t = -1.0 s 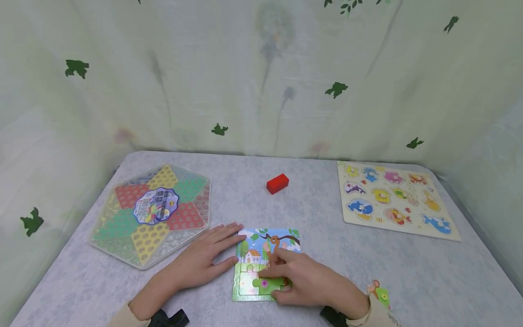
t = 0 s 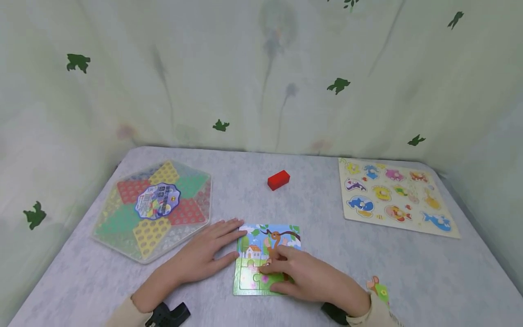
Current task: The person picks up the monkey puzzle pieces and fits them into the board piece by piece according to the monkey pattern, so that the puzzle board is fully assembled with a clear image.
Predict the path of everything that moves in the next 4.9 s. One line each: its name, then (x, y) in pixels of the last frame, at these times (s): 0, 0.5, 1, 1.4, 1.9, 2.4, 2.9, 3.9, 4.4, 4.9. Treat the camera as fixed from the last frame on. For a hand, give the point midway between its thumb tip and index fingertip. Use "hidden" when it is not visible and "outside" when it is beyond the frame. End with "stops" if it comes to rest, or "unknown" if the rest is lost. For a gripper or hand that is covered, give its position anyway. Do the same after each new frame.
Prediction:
green puzzle piece with yellow flower and monkey paw: (379, 290) (379, 290) (379, 290) (379, 290) (379, 290) (379, 290) (380, 291) (367, 275) (362, 271) (353, 268)
right hand: (256, 281) (259, 278) (287, 274) (317, 271) (346, 273) (356, 278) (355, 279) (349, 277) (344, 274) (336, 270)

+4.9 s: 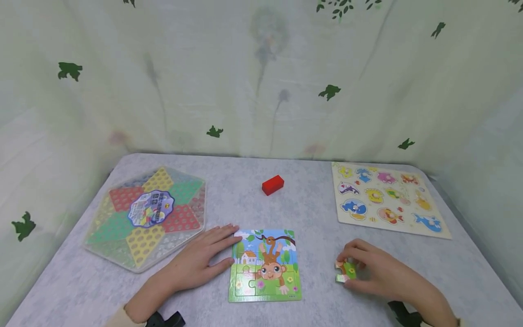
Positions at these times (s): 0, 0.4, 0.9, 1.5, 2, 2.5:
green puzzle piece with yellow flower and monkey paw: (346, 272) (321, 260) (312, 268) (308, 271) (305, 273) (288, 281)
right hand: (331, 274) (310, 266) (299, 274) unknown

